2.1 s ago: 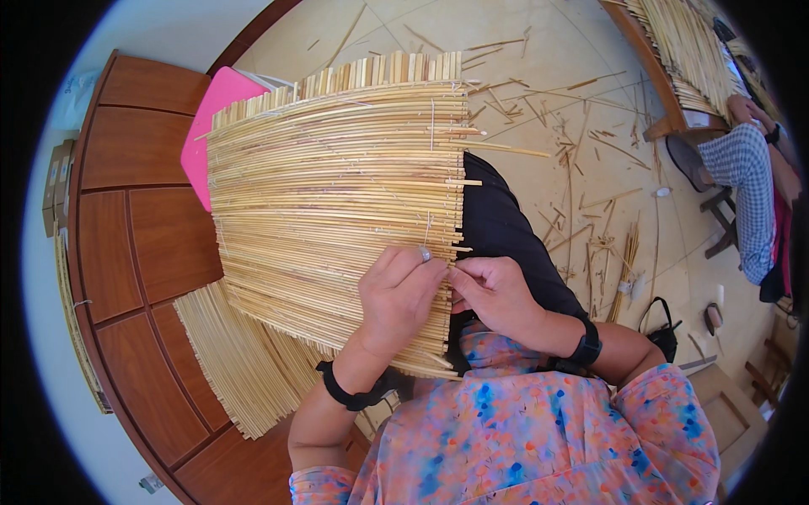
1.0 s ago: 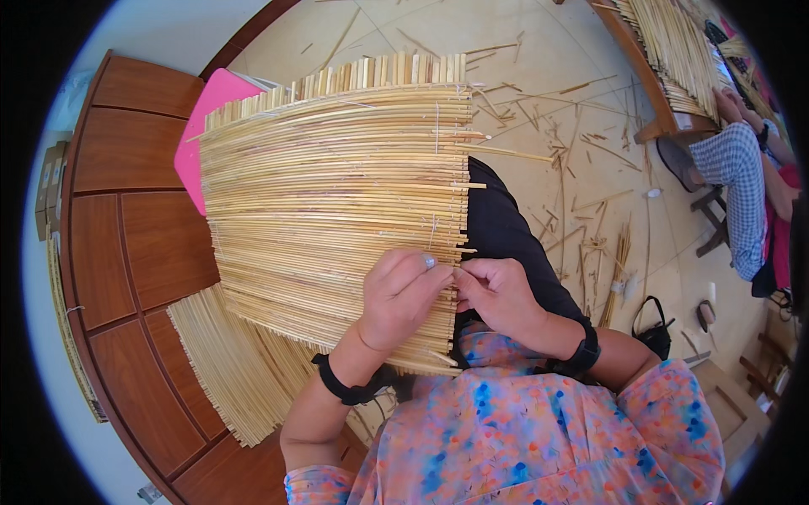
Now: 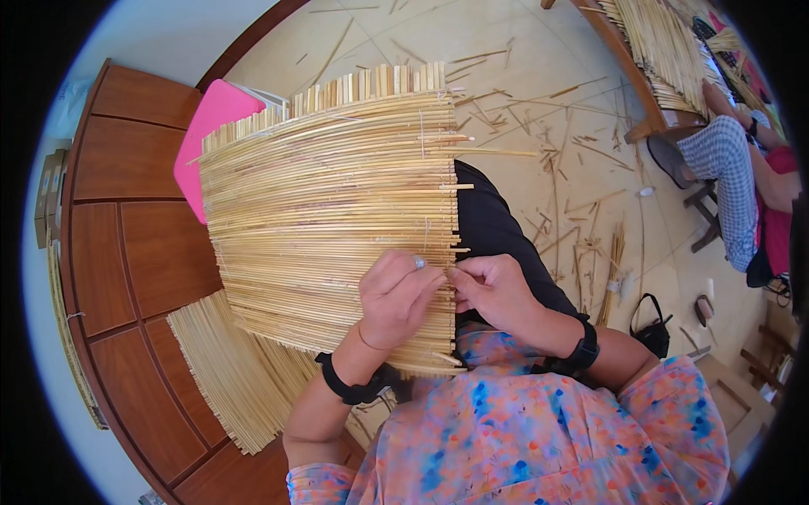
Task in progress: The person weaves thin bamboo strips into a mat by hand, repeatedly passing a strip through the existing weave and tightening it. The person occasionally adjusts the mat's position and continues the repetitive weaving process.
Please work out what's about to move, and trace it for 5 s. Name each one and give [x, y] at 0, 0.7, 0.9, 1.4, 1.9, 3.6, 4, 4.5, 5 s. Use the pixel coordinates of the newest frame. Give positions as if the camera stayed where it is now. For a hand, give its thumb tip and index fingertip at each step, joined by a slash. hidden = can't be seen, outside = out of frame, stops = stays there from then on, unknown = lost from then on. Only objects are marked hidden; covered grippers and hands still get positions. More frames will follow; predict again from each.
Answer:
left hand: [438, 278]/[436, 270] [432, 268]/[430, 263] [425, 262]/[430, 263] [424, 257]/[430, 257] [420, 272]/[427, 262] [409, 294]/[406, 292] [413, 294]/[408, 293] [413, 297]/[410, 295] [427, 305]/[428, 304]

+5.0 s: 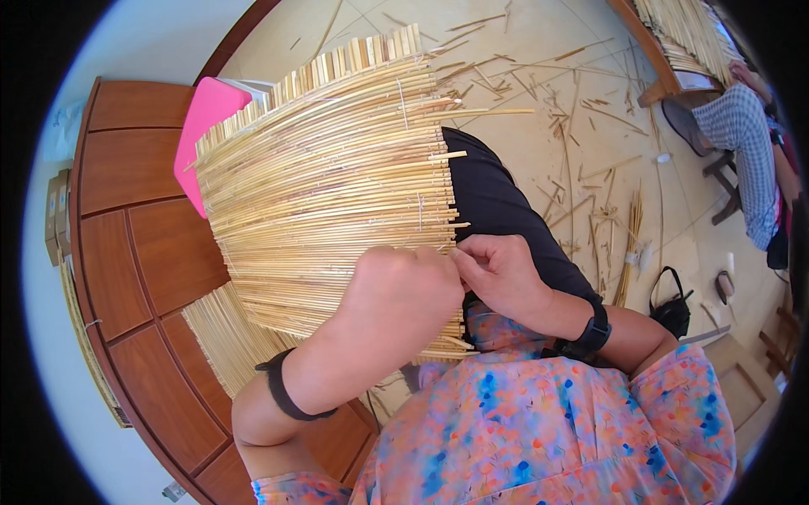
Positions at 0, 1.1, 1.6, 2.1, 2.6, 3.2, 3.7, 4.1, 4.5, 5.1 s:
woven bamboo strip mat: [329, 197] [325, 196] [326, 193] [325, 196] [327, 199] [320, 231] [261, 278] [145, 351] [98, 442] outside
thin white string: [446, 247] [444, 250] [441, 254] [444, 257] [437, 257] [428, 256] [330, 194] [330, 194] hidden hidden
left hand: [421, 288]/[420, 287] [406, 278]/[406, 277] [403, 284]/[404, 284] [411, 286]/[413, 287] [428, 275]/[426, 272] [385, 379]/[334, 322] [392, 370]/[358, 368] [184, 415]/[154, 422] unknown
right hand: [451, 253]/[451, 262] [447, 253]/[447, 263] [444, 260]/[444, 266] [441, 260]/[443, 261] [438, 265]/[438, 267] [434, 259]/[434, 274] [423, 240]/[391, 237] [476, 262]/[406, 213] unknown

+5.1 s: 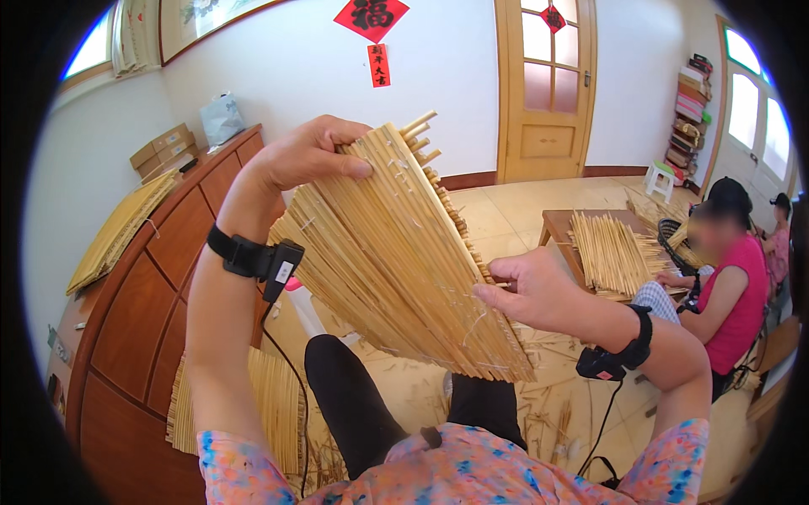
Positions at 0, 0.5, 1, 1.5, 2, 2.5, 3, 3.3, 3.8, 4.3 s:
woven bamboo strip mat: [398, 263] [429, 319] [439, 312] [442, 302] [431, 297] [434, 301] [443, 306] [446, 307] [451, 284] [362, 296]
thin white string: hidden hidden [474, 301] hidden hidden hidden [408, 299] [394, 332] hidden hidden
left hand: [374, 174]/[386, 164] [410, 223]/[416, 204] [466, 302]/[463, 286] [429, 291]/[419, 288] [452, 297]/[449, 289] [466, 296]/[451, 304] [399, 283]/[400, 298] [380, 314]/[387, 335] [291, 355]/[305, 367] [296, 378]/[306, 390]
right hand: [479, 293]/[498, 294] [476, 316]/[500, 323] [468, 302]/[489, 309] [472, 304]/[494, 313] [465, 305]/[489, 315] [464, 308]/[488, 316] [477, 302]/[501, 310] [485, 301]/[511, 310] [546, 266]/[539, 275] [419, 316]/[413, 327]

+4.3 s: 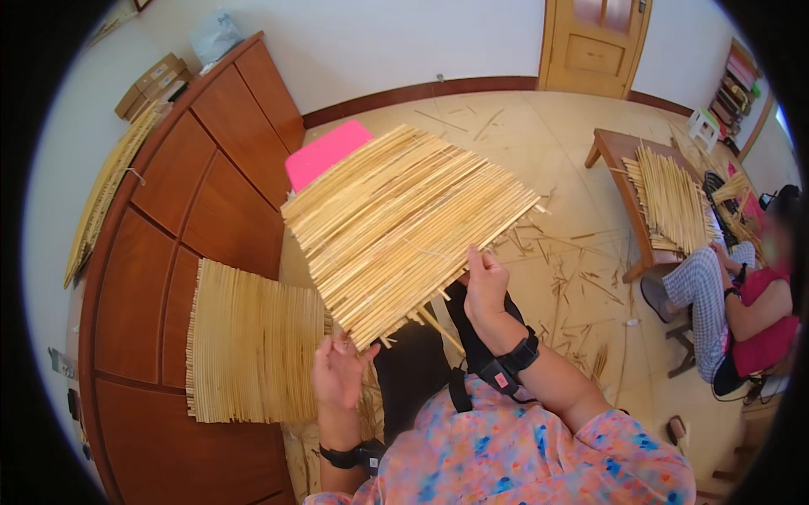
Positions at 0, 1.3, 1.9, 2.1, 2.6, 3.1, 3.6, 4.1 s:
woven bamboo strip mat: [398, 221] [404, 227] [412, 220] [418, 215] [420, 210] [414, 215] [414, 211] [401, 233]
left hand: [323, 337]/[336, 353] [440, 307]/[429, 308] [442, 306]/[432, 304] [439, 307]/[430, 304] [437, 305]/[429, 302] [438, 297]/[435, 295] [412, 286]/[406, 293] [293, 345]/[302, 358]
right hand: [470, 247]/[462, 261] [477, 279]/[477, 271] [465, 295]/[467, 296] [469, 287]/[470, 287] [469, 269]/[466, 275] [461, 263]/[464, 273] [502, 218]/[499, 216] [480, 300]/[465, 270]

